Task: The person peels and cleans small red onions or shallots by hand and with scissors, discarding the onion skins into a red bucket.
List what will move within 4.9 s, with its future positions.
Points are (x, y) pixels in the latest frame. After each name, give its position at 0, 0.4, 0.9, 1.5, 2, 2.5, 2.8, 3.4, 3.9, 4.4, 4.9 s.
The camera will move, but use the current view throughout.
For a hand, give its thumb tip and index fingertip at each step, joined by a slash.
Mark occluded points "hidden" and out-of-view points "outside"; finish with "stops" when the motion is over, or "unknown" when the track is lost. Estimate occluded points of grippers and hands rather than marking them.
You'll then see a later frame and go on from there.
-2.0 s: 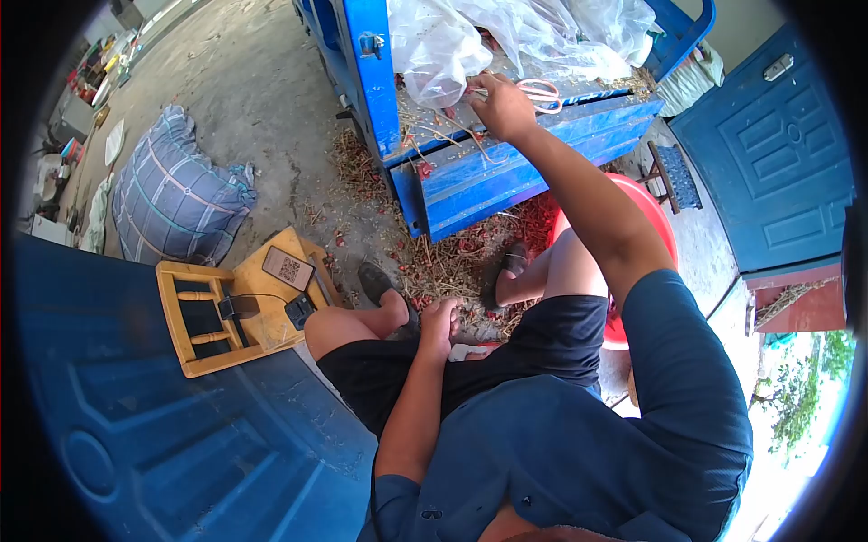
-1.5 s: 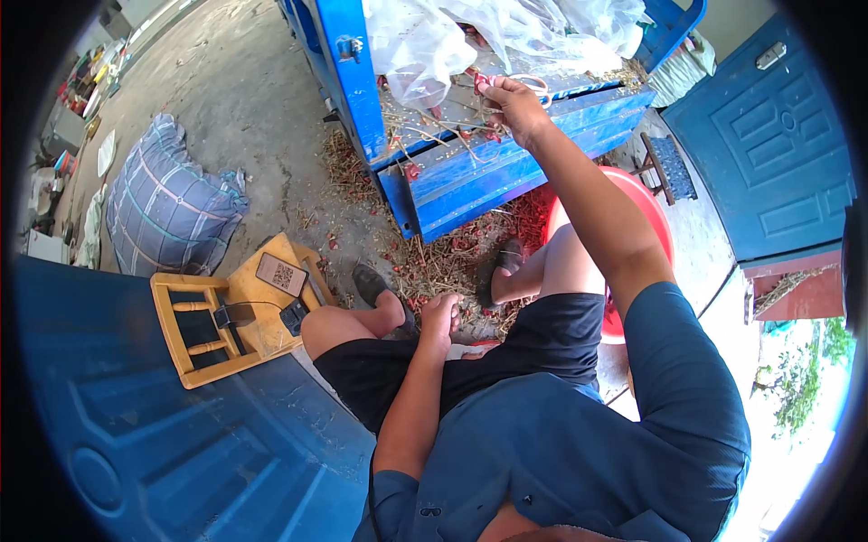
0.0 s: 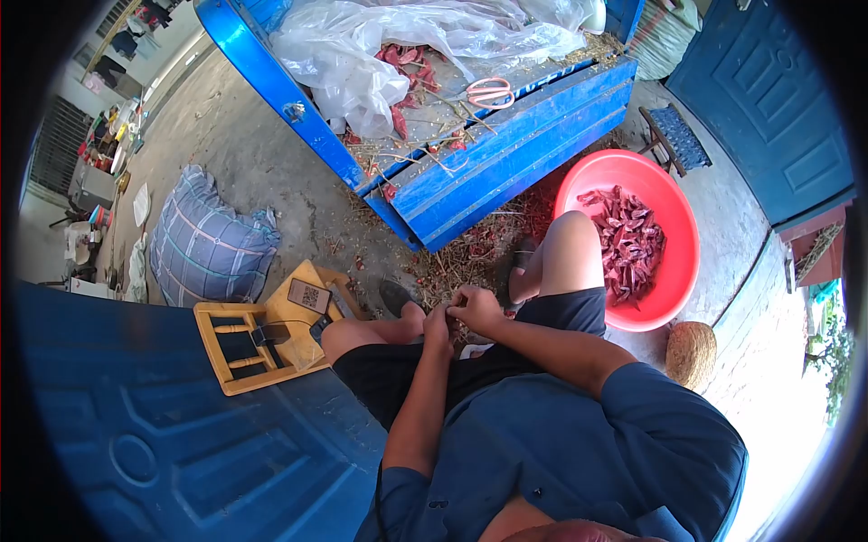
pink-handled scissors: (483, 95) (483, 95) (483, 95) (483, 95) (475, 102) (507, 266) (496, 305) (474, 315) stops
right hand: (452, 311)/(458, 304) (453, 300)/(459, 297) (450, 289)/(456, 287) (480, 204)/(487, 200) (488, 105)/(491, 94) (509, 285)/(503, 273) (496, 328)/(506, 313) (474, 341)/(490, 301) (473, 337)/(489, 302) (474, 337)/(489, 314) (476, 328)/(493, 318)

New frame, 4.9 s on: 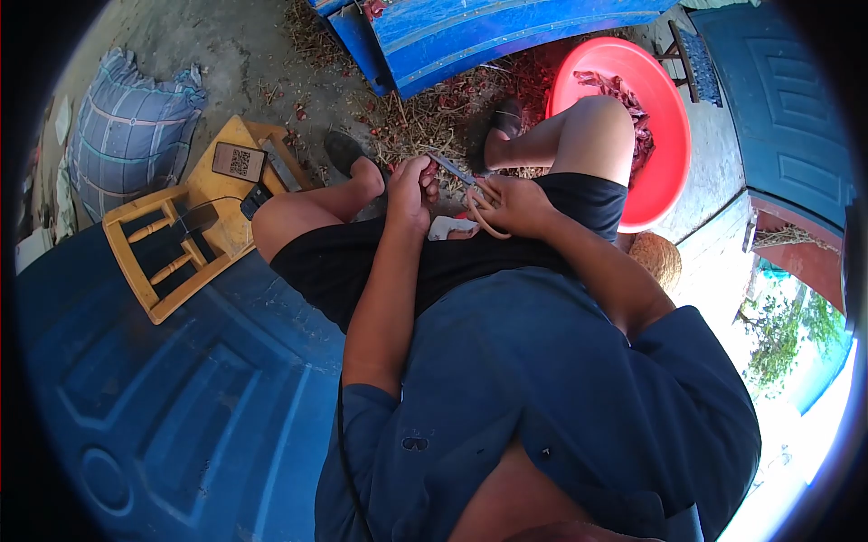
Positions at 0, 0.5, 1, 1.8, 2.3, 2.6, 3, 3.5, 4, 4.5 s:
pink-handled scissors: (477, 192) (483, 180) (478, 187) (477, 193) (474, 195) (474, 194) (466, 185) (460, 184) (469, 182) (485, 169)
right hand: (472, 208)/(491, 195) (469, 208)/(484, 181) (472, 226)/(480, 189) (475, 228)/(486, 191) (472, 205)/(492, 204) (471, 201)/(493, 204) (461, 220)/(475, 183) (457, 190)/(473, 189) (463, 189)/(482, 193) (470, 194)/(486, 181)

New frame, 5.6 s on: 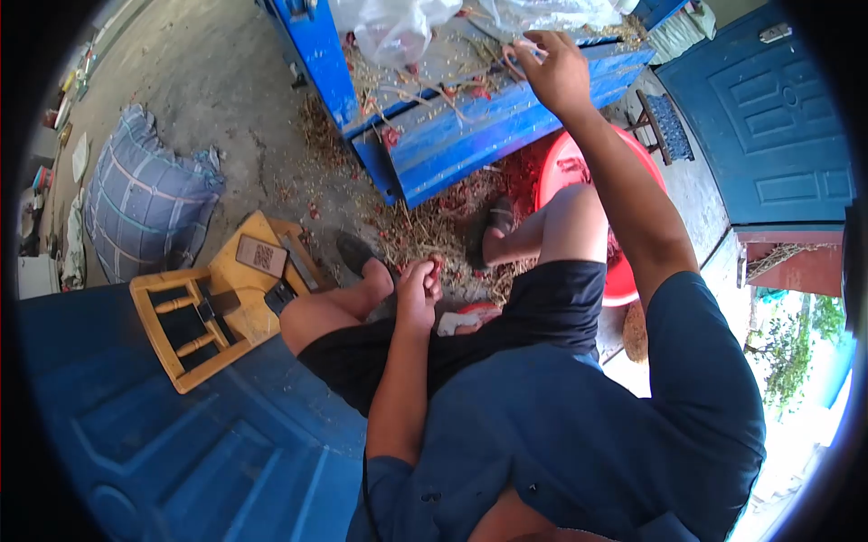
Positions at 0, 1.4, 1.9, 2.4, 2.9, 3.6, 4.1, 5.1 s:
right hand: (520, 47)/(532, 39) (448, 287)/(439, 277) (449, 281)/(451, 275) (448, 286)/(448, 276) (449, 277)/(453, 272) (448, 268)/(442, 265) (457, 271)/(447, 267) (460, 66)/(467, 54)

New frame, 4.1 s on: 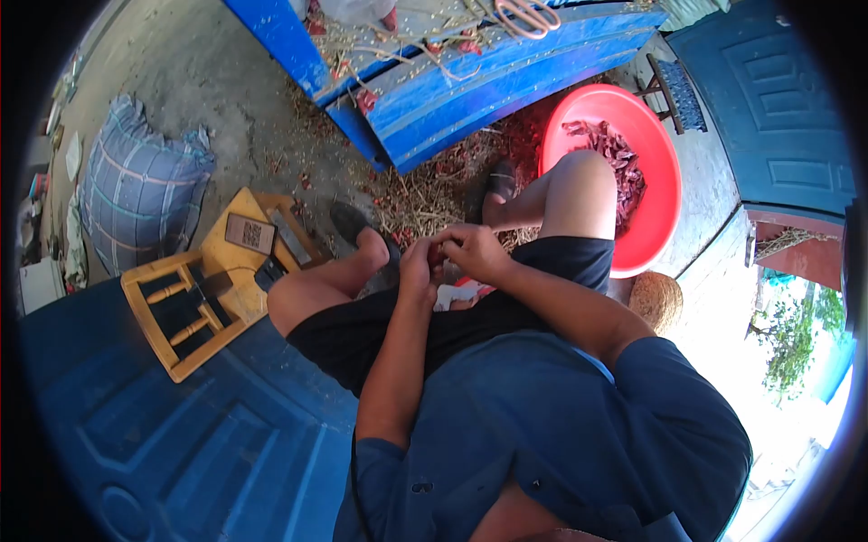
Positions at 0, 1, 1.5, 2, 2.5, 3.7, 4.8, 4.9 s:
dried red chili pepper: (437, 252) (436, 254) (428, 256) (440, 271) (440, 260) (455, 260) (438, 220) (440, 219)
left hand: (427, 239)/(433, 240) (434, 242)/(439, 245) (423, 242)/(428, 244) (436, 249)/(440, 249) (429, 243)/(440, 242) (451, 249)/(457, 253) (431, 228)/(439, 220) (431, 229)/(438, 223)
right hand: (449, 244)/(438, 240) (442, 17)/(451, 4) (424, 15)/(428, 11) (453, 306)/(445, 298) (441, 262)/(442, 252) (455, 244)/(455, 249) (438, 208)/(446, 214) (443, 205)/(442, 213)

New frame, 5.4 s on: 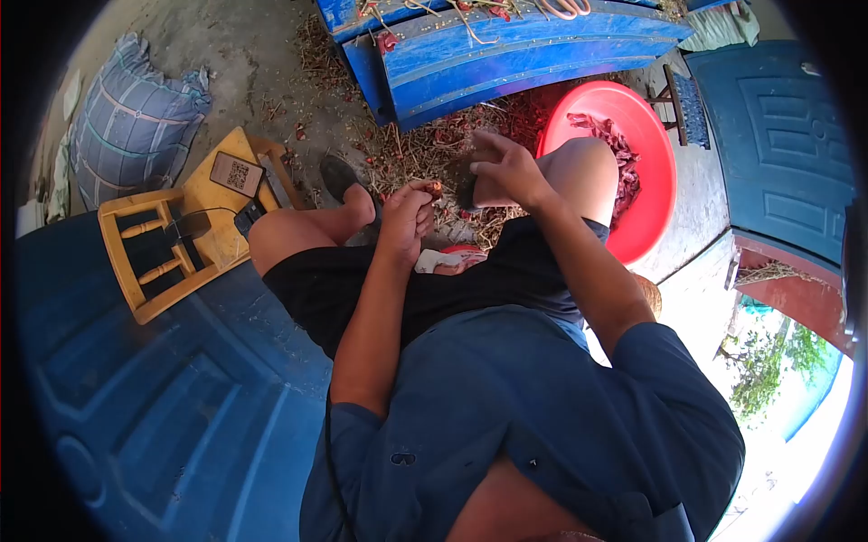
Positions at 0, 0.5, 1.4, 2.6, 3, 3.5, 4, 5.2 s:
dried red chili pepper: (430, 190) (580, 129) hidden hidden hidden hidden hidden hidden
dried red chili pepper: hidden hidden hidden hidden hidden outside outside (442, 236)
left hand: (426, 194)/(434, 188) (444, 206)/(450, 203) (429, 177)/(432, 176) (435, 183)/(438, 181) (434, 180)/(438, 178) (437, 191)/(442, 191) (437, 199)/(439, 198) (443, 205)/(449, 210)
right hand: (475, 158)/(477, 135) (602, 138)/(604, 131) outside outside outside outside outside (448, 204)/(443, 208)

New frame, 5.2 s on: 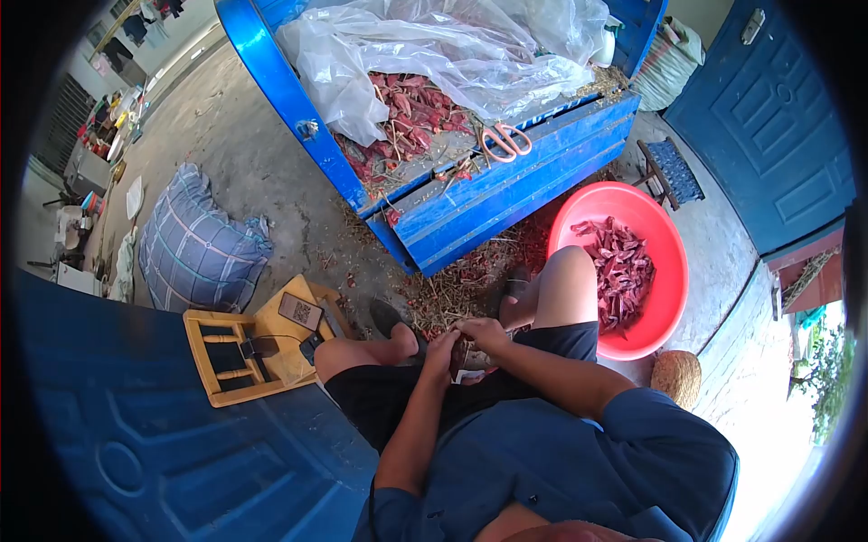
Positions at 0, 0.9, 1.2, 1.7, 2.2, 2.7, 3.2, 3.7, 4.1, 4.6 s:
dried red chili pepper: (458, 352) (443, 309) (443, 308) (445, 311) (429, 321) (441, 332) (528, 254) hidden hidden hidden
pale dry chili stem: hidden hidden hidden hidden hidden hidden hidden hidden (413, 128) (460, 330)
left hand: (456, 329)/(461, 332) (441, 314)/(448, 310) (434, 314)/(441, 308) (438, 317)/(442, 312) (426, 325)/(429, 322) (437, 321)/(442, 324) (452, 328)/(455, 329) (457, 327)/(459, 329) (439, 324)/(440, 326) (452, 326)/(454, 328)
right hand: (459, 327)/(457, 332) (451, 299)/(456, 301) (451, 290)/(451, 294) (451, 294)/(458, 295) (468, 289)/(470, 288) (443, 327)/(440, 318) (541, 242)/(541, 241) (450, 141)/(453, 135) (415, 128)/(419, 119) (463, 322)/(460, 323)

